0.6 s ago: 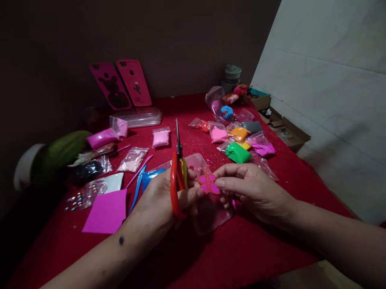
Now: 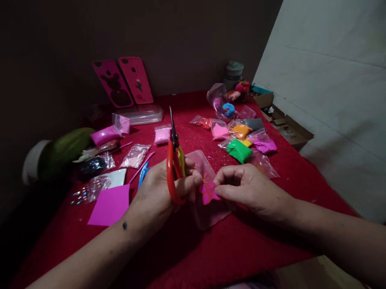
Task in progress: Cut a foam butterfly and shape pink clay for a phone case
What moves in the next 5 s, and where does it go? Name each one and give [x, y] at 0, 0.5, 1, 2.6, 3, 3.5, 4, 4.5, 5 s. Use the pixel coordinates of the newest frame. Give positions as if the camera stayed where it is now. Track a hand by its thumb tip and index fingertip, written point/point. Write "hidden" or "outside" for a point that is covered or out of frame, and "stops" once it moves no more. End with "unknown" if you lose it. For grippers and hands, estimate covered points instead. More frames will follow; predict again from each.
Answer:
red and yellow scissors: [175, 150] [183, 150] [172, 145] [183, 147] [163, 137] [117, 173] [64, 214] [37, 236] [54, 223]
pink foam butterfly: [209, 191] [210, 202] [210, 194] [204, 183] [201, 184] stops
left hand: [206, 176]/[200, 178] [209, 178]/[202, 180] [194, 163]/[186, 177] [185, 171]/[181, 169] [167, 163]/[162, 164] unknown
right hand: [214, 192]/[218, 194] [216, 201]/[217, 201] [217, 195]/[219, 197] [208, 180]/[202, 177] [209, 182]/[203, 180] [211, 241]/[201, 257] outside [213, 186]/[204, 191] [201, 187]/[193, 180]

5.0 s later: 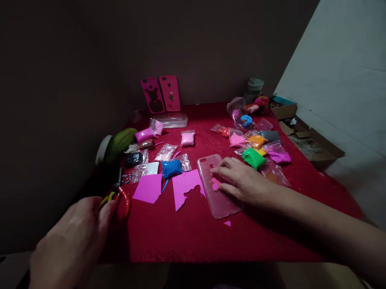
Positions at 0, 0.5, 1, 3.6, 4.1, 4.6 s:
left hand: [114, 201]/[108, 210] [197, 187]/[197, 186] [194, 183]/[203, 182] [190, 254]/[206, 236] [249, 251]/[256, 225] [247, 241]/[254, 227]
right hand: [218, 183]/[211, 177] [218, 184]/[211, 178] [220, 185]/[211, 175] [258, 210]/[245, 202] [220, 190]/[210, 185] [215, 188]/[208, 185]

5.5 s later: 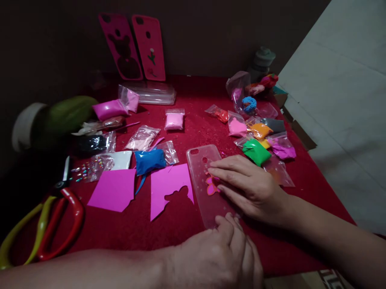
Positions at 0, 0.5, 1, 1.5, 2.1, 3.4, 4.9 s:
left hand: [248, 257]/[249, 236] [247, 252]/[247, 234] [246, 252]/[248, 236] [248, 251]/[248, 234] [249, 251]/[248, 238] [239, 259]/[254, 246] [246, 251]/[247, 240]
right hand: [222, 184]/[209, 175] [222, 189]/[209, 183] [222, 189]/[209, 185] [224, 190]/[204, 175] [227, 189]/[209, 181] [217, 190]/[203, 176] [218, 189]/[205, 175]

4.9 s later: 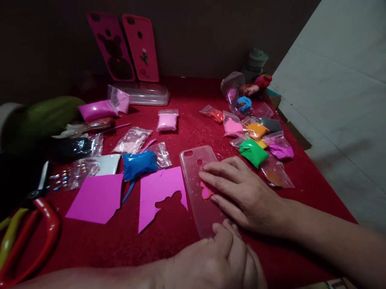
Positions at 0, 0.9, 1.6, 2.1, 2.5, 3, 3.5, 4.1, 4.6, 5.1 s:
pink foam butterfly: [207, 189] [219, 193] [219, 190] [219, 189] [219, 188] [221, 192] [224, 190] [228, 192] [232, 191] [232, 192]
bag of light pink clay: [167, 121] [167, 121] [167, 121] [167, 121] [167, 121] [167, 121] [167, 121] [190, 137] [209, 179] [208, 180]
left hand: [248, 265]/[248, 251] [241, 242]/[242, 243] [252, 264]/[256, 247] [252, 252]/[247, 232] [255, 271]/[249, 241] [254, 268]/[249, 240] [167, 116]/[163, 110] [198, 140]/[192, 135] [208, 180]/[209, 158] [214, 196]/[203, 177]
right hand: [214, 193]/[200, 178] [223, 194]/[212, 183] [232, 183]/[212, 177] [229, 185]/[211, 179] [229, 181]/[213, 169] [223, 191]/[219, 184] [225, 192]/[223, 186] [229, 195]/[231, 189] stops

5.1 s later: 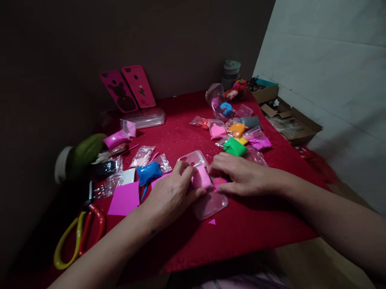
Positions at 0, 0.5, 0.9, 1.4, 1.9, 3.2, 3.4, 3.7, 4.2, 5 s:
pink foam butterfly: [220, 183] [229, 183] stops
left hand: [204, 188]/[196, 175] [203, 188]/[195, 177] [202, 188]/[194, 178] [194, 183]/[194, 178] [196, 185]/[196, 178] [196, 181]/[195, 181] [196, 181]/[194, 181] [196, 184]/[193, 181] [193, 184]/[193, 178] [202, 191]/[199, 165]
right hand: [217, 186]/[216, 181] [221, 170]/[214, 170] [213, 181]/[204, 177] [211, 185]/[204, 181] [215, 169]/[203, 163] [266, 110]/[257, 108] [265, 109]/[256, 108] [268, 107]/[261, 105] [261, 112]/[254, 111] [243, 129]/[239, 126]

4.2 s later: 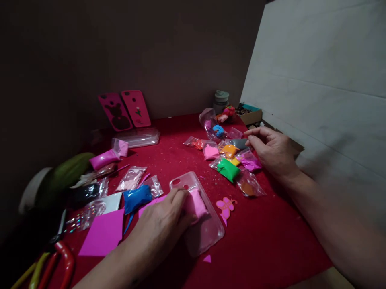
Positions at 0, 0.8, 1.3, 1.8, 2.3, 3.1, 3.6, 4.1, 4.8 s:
bag of light pink clay: [195, 204] [195, 206] [195, 204] [194, 203] [195, 204] [194, 203] [192, 206] [157, 171] [165, 145]
bag of magenta clay: [250, 162] [250, 162] [250, 162] [250, 162] [250, 162] [250, 162] [257, 154] [265, 142] [221, 177]
left hand: [187, 211]/[187, 203] [197, 219]/[193, 188] [193, 215]/[193, 187] [190, 212]/[193, 189] [190, 212]/[190, 186] [189, 211]/[191, 190] [194, 215]/[190, 183] [167, 180]/[158, 166] [202, 194]/[199, 182]
right hand: [250, 137]/[244, 135] [235, 152]/[231, 148] [236, 151]/[230, 148] [241, 146]/[234, 144] [241, 146]/[235, 144] [248, 147]/[252, 147] unknown

